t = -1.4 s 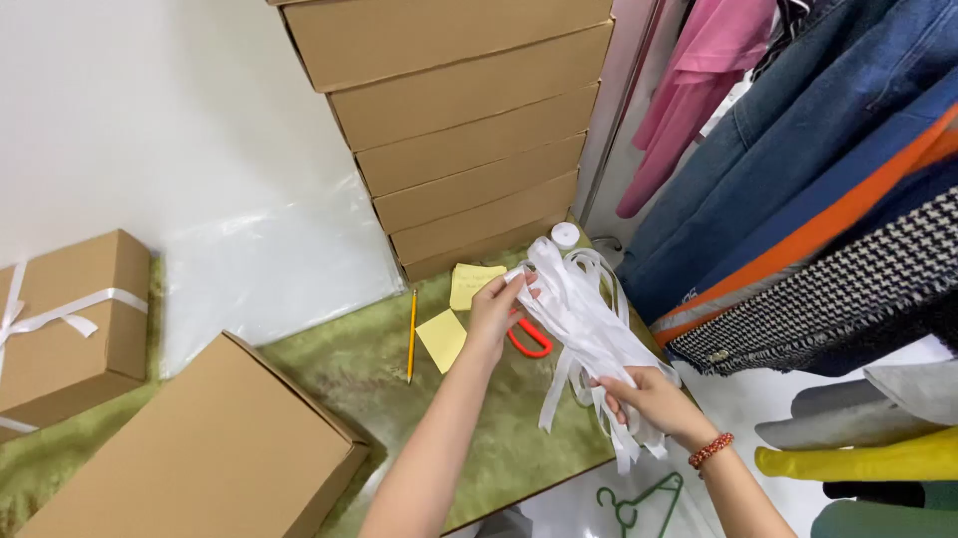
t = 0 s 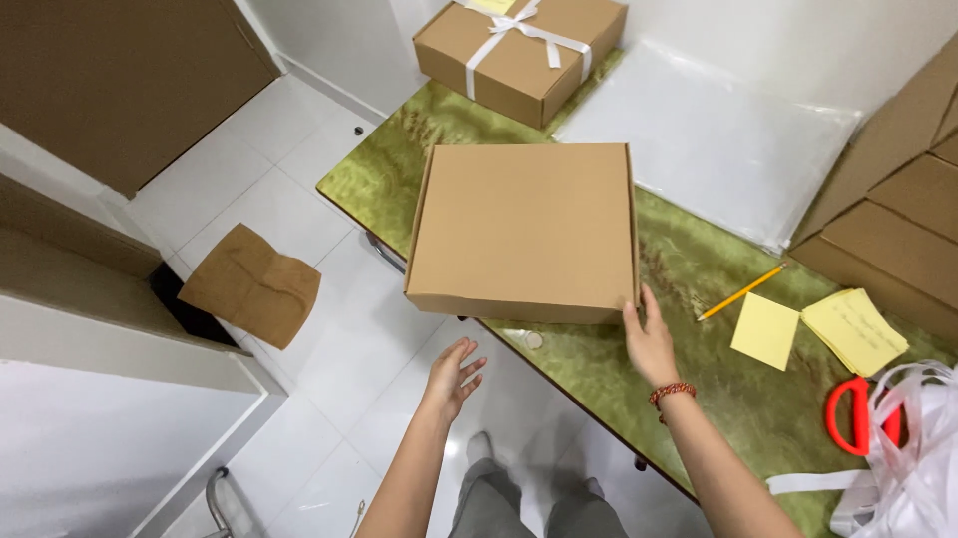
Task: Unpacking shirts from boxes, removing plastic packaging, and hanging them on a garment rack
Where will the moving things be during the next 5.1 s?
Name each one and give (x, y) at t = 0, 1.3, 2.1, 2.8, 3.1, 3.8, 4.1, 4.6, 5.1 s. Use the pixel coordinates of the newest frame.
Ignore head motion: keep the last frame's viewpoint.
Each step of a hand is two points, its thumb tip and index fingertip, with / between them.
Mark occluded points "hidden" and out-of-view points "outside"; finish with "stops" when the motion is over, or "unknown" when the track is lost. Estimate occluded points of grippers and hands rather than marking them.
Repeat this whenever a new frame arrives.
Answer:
brown cardboard box with hinged lid: (524, 232) (474, 232) (483, 185) (501, 175) (504, 161) stops
clear plastic zip bag: hidden hidden (496, 204) (496, 204) (502, 209) (473, 175) (466, 178) (463, 193) (438, 247)
yellow polo shirt: hidden hidden (502, 175) (502, 175) (498, 183) (496, 168) (480, 194) (468, 180) (430, 220)
left hand: (467, 342)/(466, 342) (384, 293)/(394, 287) (345, 36)/(362, 37) (480, 114)/(489, 115) (461, 195)/(449, 175) (404, 120)/(419, 119) (359, 92)/(398, 95) (335, 121)/(364, 87) (307, 225)/(344, 204)
right hand: (627, 303)/(643, 287) (586, 282)/(591, 267) (577, 223)/(596, 205) (571, 236)/(583, 220) (547, 265)/(573, 263) (574, 174)/(583, 183) (587, 158)/(595, 168) (591, 163)/(603, 139) (584, 239)/(587, 206)

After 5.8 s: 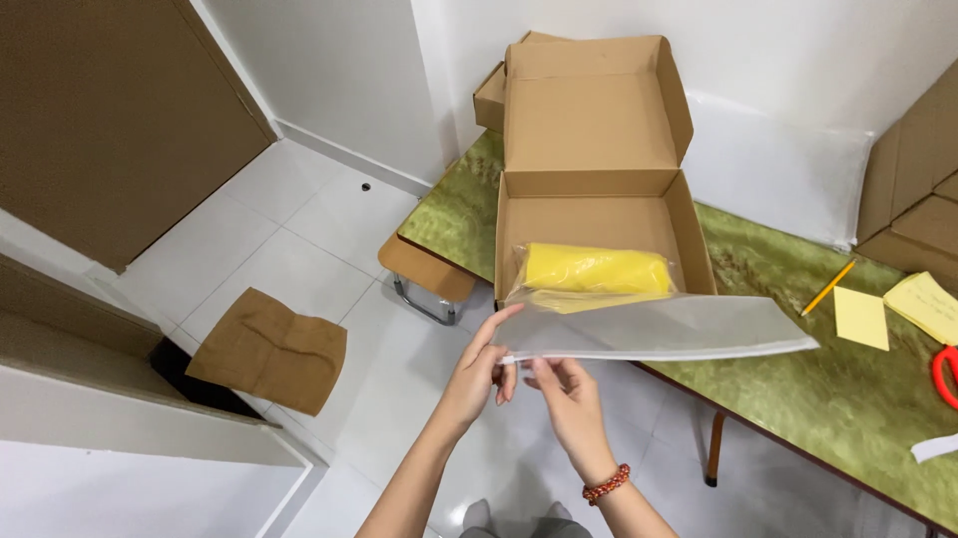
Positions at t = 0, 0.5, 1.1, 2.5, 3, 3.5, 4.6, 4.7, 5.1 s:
clear plastic zip bag: (636, 317) (616, 336) (603, 327) (626, 343) (632, 335) (620, 325) (615, 340) (616, 331) (614, 313)
left hand: (501, 351)/(525, 308) (494, 375)/(520, 334) (474, 344)/(468, 306) (600, 397)/(629, 387) (550, 347)/(575, 319) (522, 325)/(564, 268) (509, 375)/(549, 318) (513, 364)/(544, 316) (500, 220)/(518, 207)
right hand: (538, 363)/(529, 366) (500, 370)/(504, 417) (590, 353)/(579, 380) (805, 355)/(780, 378) (818, 354)/(786, 375) (635, 377)/(630, 380) (581, 322)/(585, 312) (570, 303)/(577, 295) (586, 290)/(580, 242)

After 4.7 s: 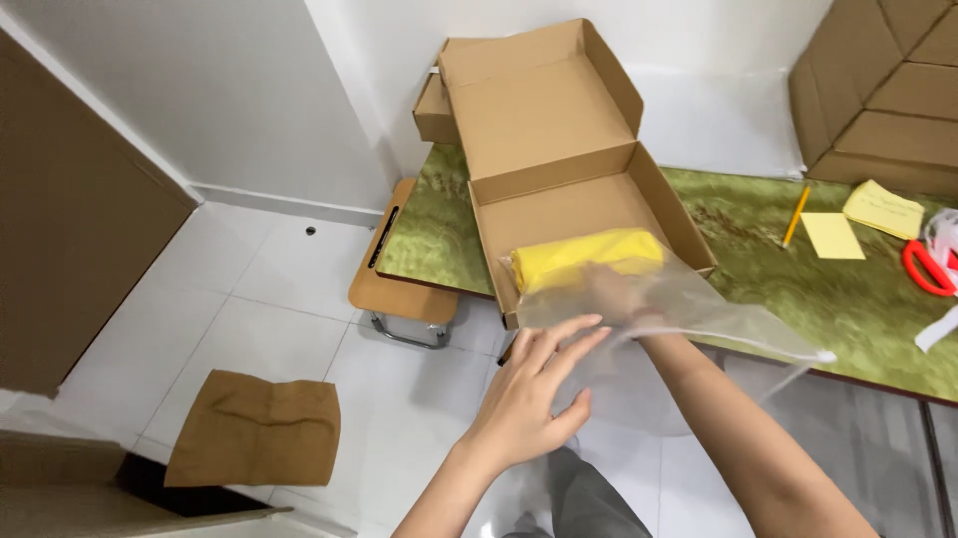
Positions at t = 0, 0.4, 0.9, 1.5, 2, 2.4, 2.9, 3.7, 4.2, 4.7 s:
clear plastic zip bag: (651, 321) (641, 311) (623, 259) (665, 163) (639, 170) (604, 178) (534, 206) (532, 173) (537, 185) (537, 185)
yellow polo shirt: (588, 259) (589, 258) (581, 239) (558, 147) (539, 158) (519, 148) (537, 133) (709, 169) (643, 244) (620, 366)
left hand: (584, 391)/(604, 333) (513, 243)/(529, 225) (516, 186)/(531, 174) (479, 156)/(472, 149) (503, 177)/(505, 193) (481, 168)/(481, 174) (414, 156)/(413, 159) (426, 204)/(389, 203) (573, 275)/(520, 253) (599, 320)/(588, 318)
right hand: (577, 302)/(581, 292) (587, 284)/(566, 239) (564, 274)/(548, 227) (553, 154)/(548, 152) (552, 133)/(534, 154) (534, 131)/(522, 145) (546, 129)/(552, 121) (701, 183)/(744, 135) (630, 269)/(677, 204) (612, 376)/(639, 312)

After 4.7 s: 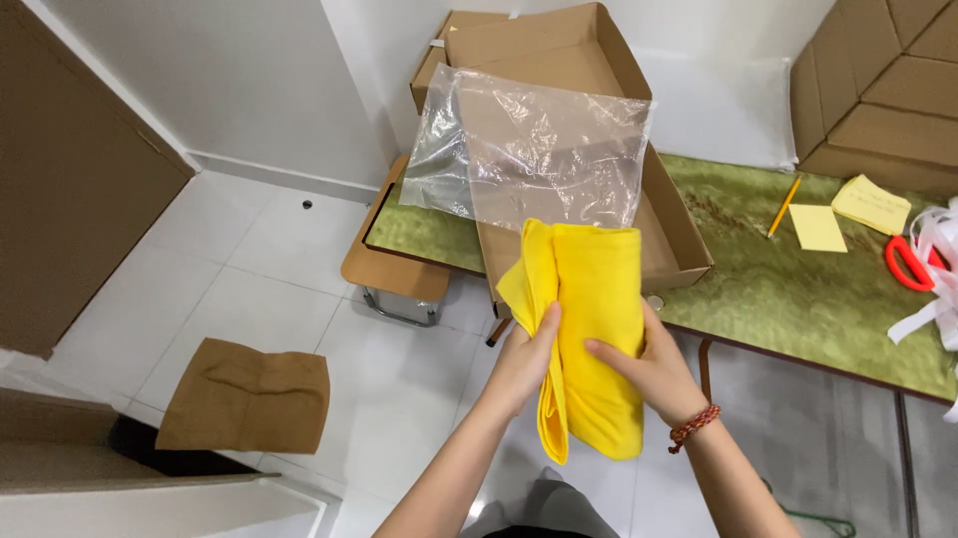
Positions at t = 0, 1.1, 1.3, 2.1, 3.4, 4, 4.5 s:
yellow polo shirt: (584, 336) (595, 386) (580, 390) (654, 388) (805, 456) outside outside
left hand: (565, 290)/(560, 291) (591, 345)/(577, 376) (587, 338)/(595, 363) (595, 358)/(602, 329) (745, 432)/(767, 424) outside unknown
right hand: (577, 346)/(609, 287) (698, 441)/(751, 325) (674, 400)/(681, 341) (719, 349)/(705, 333) (893, 442)/(898, 403) outside unknown

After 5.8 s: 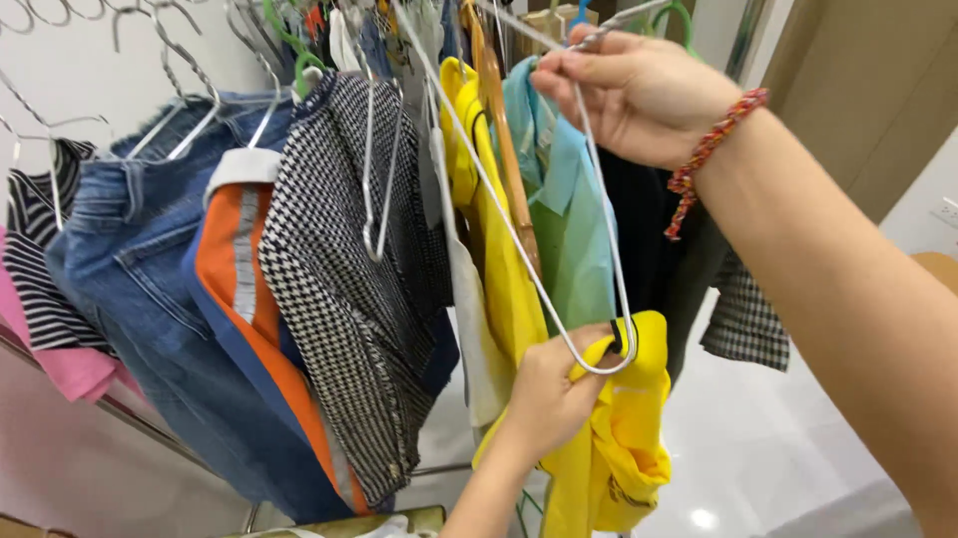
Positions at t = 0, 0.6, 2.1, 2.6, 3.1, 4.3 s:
yellow polo shirt: (614, 433) (673, 479) (588, 411) (632, 459) (673, 455) hidden
silver wire hanger: (539, 164) (919, 272) (632, 312) (669, 345) (669, 365) hidden
left hand: (608, 359)/(622, 346) (707, 367)/(703, 369) (414, 332)/(430, 341) (517, 381)/(522, 376) (557, 375)/(571, 363) (527, 324)/(523, 302)
right hand: (563, 65)/(572, 45) outside (694, 317)/(695, 334) (696, 337)/(668, 343) (689, 372)/(677, 364) unknown

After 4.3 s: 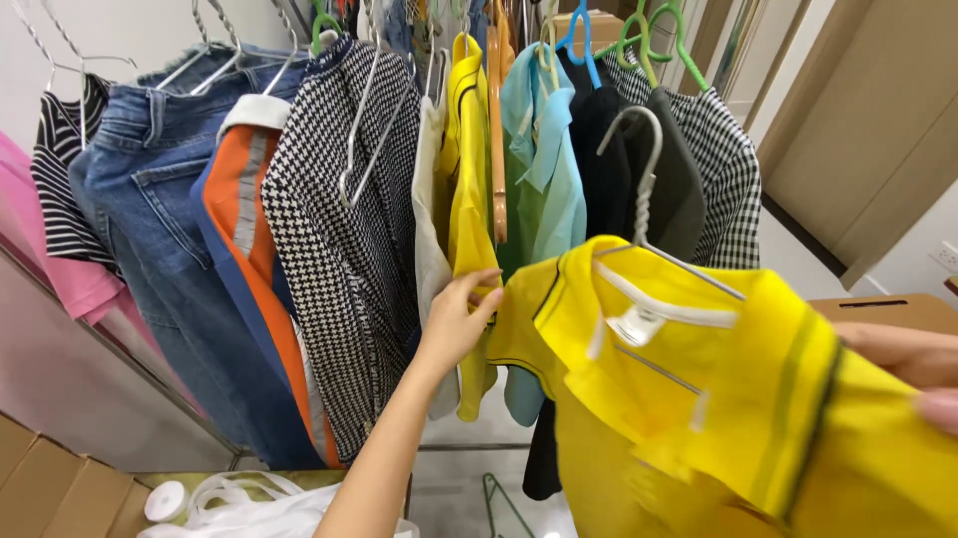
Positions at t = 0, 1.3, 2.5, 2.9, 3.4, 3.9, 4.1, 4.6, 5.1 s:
left hand: (499, 292)/(499, 273) (520, 329)/(488, 267) outside unknown

